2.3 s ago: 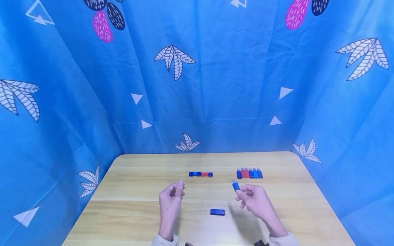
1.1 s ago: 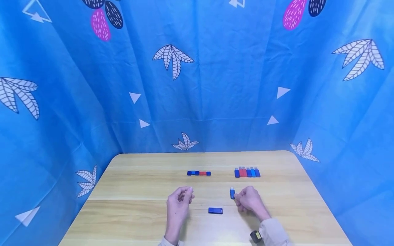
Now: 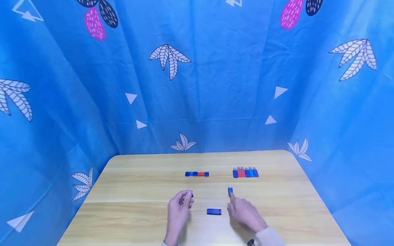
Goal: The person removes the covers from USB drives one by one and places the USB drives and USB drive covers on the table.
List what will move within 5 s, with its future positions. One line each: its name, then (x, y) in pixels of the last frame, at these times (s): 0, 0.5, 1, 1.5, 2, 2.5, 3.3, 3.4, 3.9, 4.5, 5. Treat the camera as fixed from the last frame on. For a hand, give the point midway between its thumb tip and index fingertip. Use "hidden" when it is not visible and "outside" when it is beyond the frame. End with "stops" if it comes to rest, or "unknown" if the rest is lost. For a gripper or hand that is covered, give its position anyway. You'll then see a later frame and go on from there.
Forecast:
light blue USB drive: (230, 191) (229, 182) (230, 176) stops
light blue USB cover: (192, 195) (195, 196) (196, 196) (199, 196) (199, 191) (210, 176) (212, 174) stops
left hand: (189, 193) (191, 194) (196, 195) (199, 196) (200, 191) (209, 175) (211, 174) (211, 174) (211, 173) (207, 165) (183, 169)
right hand: (227, 199) (226, 191) (227, 186) (227, 183) (226, 183) (225, 199) (224, 209) (223, 210) (224, 211) (222, 210) (220, 206)

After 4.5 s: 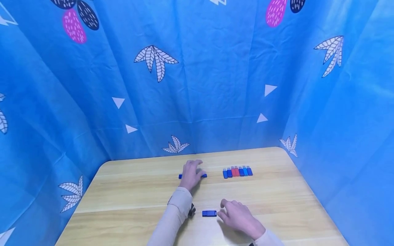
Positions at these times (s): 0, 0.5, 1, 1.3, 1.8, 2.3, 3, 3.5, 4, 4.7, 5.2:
dark blue USB drive: (211, 213) (211, 213) (209, 213) (209, 213) (210, 211) (212, 189) (210, 190) (208, 197) (223, 196) (225, 193) (227, 198)
dark blue USB cover: (204, 213) (204, 213) (204, 214) (204, 213) (206, 209) (209, 185) (206, 184) (204, 193) (190, 190) (173, 187) (176, 189)
left hand: (200, 167) (175, 173) (174, 193) (177, 199) (177, 200) (182, 190) (205, 185) (203, 193) (154, 177) (174, 188) (178, 191)
right hand: (217, 213) (214, 209) (209, 214) (208, 216) (210, 217) (211, 198) (208, 200) (207, 207) (223, 208) (225, 203) (228, 207)

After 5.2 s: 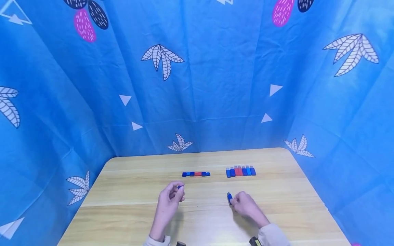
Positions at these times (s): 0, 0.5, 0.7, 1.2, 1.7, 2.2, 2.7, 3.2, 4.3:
dark blue USB drive: (230, 197) (230, 198) (230, 197) (229, 196) (224, 187) (222, 178) (223, 174) stops
dark blue USB cover: (180, 187) (184, 188) (185, 189) (185, 191) (189, 193) (192, 194) (192, 192) (191, 190) (204, 172)
left hand: (181, 188) (185, 190) (186, 189) (185, 192) (190, 194) (192, 194) (192, 194) (189, 192) (204, 172)
right hand: (230, 206) (232, 204) (229, 201) (225, 207) (219, 203) (218, 186) (219, 181) (220, 181) (225, 192)

